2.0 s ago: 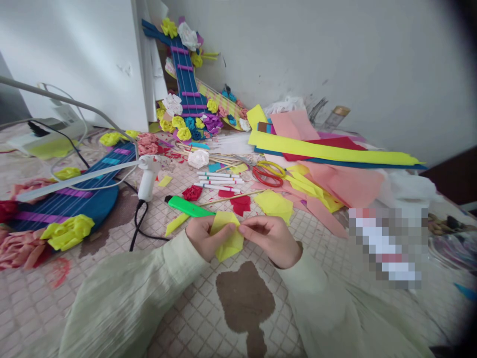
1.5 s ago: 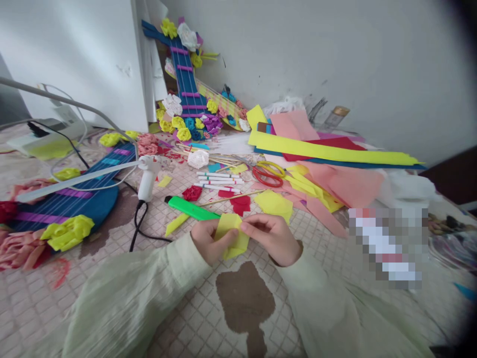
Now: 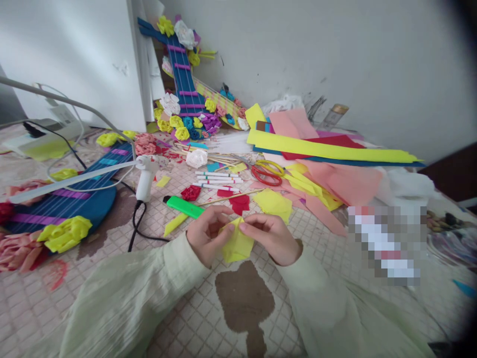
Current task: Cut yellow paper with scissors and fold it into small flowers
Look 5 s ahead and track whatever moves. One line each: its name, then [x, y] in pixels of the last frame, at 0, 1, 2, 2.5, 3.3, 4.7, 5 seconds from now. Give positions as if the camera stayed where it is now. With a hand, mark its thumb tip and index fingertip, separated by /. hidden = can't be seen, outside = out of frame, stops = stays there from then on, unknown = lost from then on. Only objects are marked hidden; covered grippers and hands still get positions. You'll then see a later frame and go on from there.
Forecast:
yellow paper piece: [238, 244] [239, 247] [240, 248] [239, 247] [240, 247] [233, 236] [231, 236]
left hand: [236, 227]/[232, 216] [241, 232]/[235, 221] [241, 235]/[237, 223] [240, 234]/[237, 222] [237, 230]/[232, 235] [237, 227]/[233, 232] [237, 226]/[235, 229]
right hand: [239, 227]/[240, 230] [238, 228]/[237, 232] [239, 228]/[237, 230] [239, 227]/[237, 229] [239, 227]/[237, 231] [244, 219]/[241, 220] [251, 220]/[244, 208]

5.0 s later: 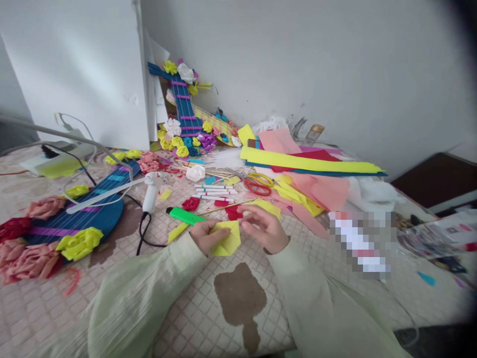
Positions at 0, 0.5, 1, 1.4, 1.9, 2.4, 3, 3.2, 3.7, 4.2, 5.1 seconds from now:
yellow paper piece: [227, 239] [242, 239] [246, 234] [249, 242] stops
left hand: [232, 229]/[231, 233] [216, 226]/[220, 218] [200, 225]/[210, 216] [236, 258]/[242, 248] [242, 254]/[243, 247] [242, 250]/[242, 250] [244, 249]/[241, 250] [243, 249]/[239, 251] [241, 246]/[237, 250] [241, 245]/[236, 249] [237, 246]/[239, 243]
right hand: [244, 224]/[238, 214] [261, 239]/[253, 240] [265, 238]/[258, 239] [263, 249]/[259, 249] [261, 249]/[258, 248] [259, 248]/[259, 248] stops

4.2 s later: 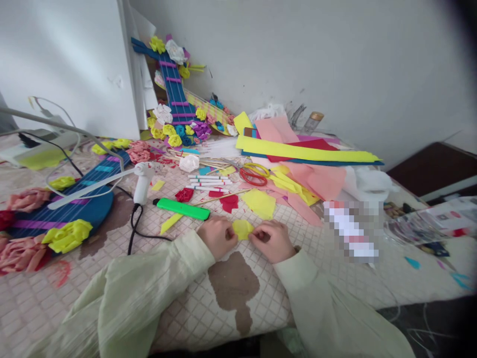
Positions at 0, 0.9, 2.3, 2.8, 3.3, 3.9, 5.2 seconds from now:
yellow paper piece: [242, 229] [243, 230] [241, 231] [240, 232] [242, 237] [235, 238] [237, 225]
left hand: [235, 236]/[230, 240] [231, 236]/[233, 234] [223, 249]/[229, 249] [223, 249]/[231, 248] [222, 229]/[230, 221] [238, 235]/[234, 236] [239, 235]/[232, 240]
right hand: [251, 234]/[255, 240] [252, 235]/[255, 237] [260, 243]/[250, 242] [254, 226]/[245, 220] [238, 226]/[236, 225] [235, 222]/[235, 222] [246, 212]/[244, 214]

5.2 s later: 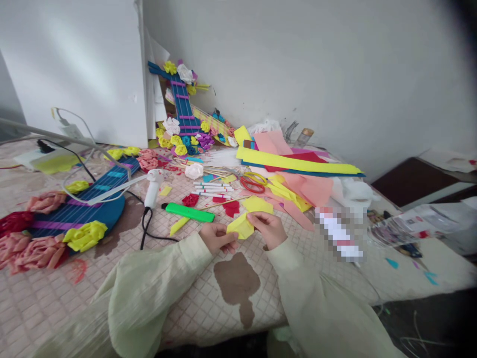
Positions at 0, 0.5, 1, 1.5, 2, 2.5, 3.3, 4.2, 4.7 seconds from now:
yellow paper piece: [241, 227] [240, 228] [240, 234] [240, 242] stops
left hand: [243, 235]/[236, 240] [240, 235]/[233, 239] [238, 233]/[230, 244] [230, 247]/[234, 247] [235, 253]/[236, 247] [235, 247]/[238, 242] [234, 247]/[233, 247] [234, 246]/[230, 247] [233, 243]/[229, 246]
right hand: [249, 215]/[247, 217] [256, 224]/[252, 217] [253, 236]/[247, 236] [253, 246]/[245, 246] [250, 247]/[246, 246] [251, 246]/[246, 245] [249, 245]/[249, 247] stops

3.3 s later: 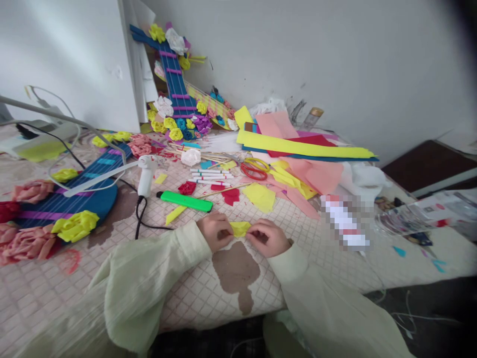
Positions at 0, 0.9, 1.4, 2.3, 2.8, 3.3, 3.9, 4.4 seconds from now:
left hand: [232, 236]/[232, 236] [233, 235]/[229, 236] [232, 232]/[228, 235] [232, 232]/[228, 235] [231, 232]/[228, 230] [231, 231]/[227, 230] [229, 232]/[226, 230] [228, 232]/[238, 228]
right hand: [249, 235]/[248, 236] [249, 233]/[248, 236] [248, 232]/[250, 236] [247, 231]/[249, 236] [247, 231]/[250, 235] [245, 236]/[237, 239] [259, 239]/[247, 238] [254, 238]/[247, 234]

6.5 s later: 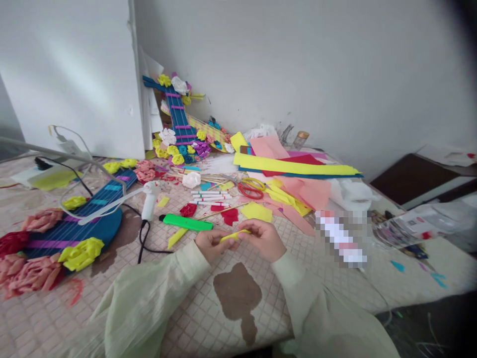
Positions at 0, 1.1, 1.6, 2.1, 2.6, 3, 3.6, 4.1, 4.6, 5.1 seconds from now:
yellow paper piece: [233, 236] [226, 218] [228, 223] [228, 222] [234, 216] [235, 215] [232, 218] [223, 229] stops
folded yellow paper strip: [177, 237] [177, 237] [177, 237] [177, 237] [177, 237] [177, 237] [190, 233] [217, 223] stops
left hand: [236, 241]/[237, 240] [228, 229]/[230, 228] [232, 233]/[232, 234] [228, 236]/[229, 231] [181, 225]/[190, 220] [183, 221]/[185, 219] [189, 235]/[184, 237] [217, 227]/[213, 222] stops
right hand: [239, 236]/[239, 230] [228, 214]/[228, 221] [229, 217]/[229, 226] [229, 218]/[228, 223] [235, 211]/[235, 218] [237, 210]/[236, 217] [235, 212]/[235, 221] [222, 229]/[221, 232] stops

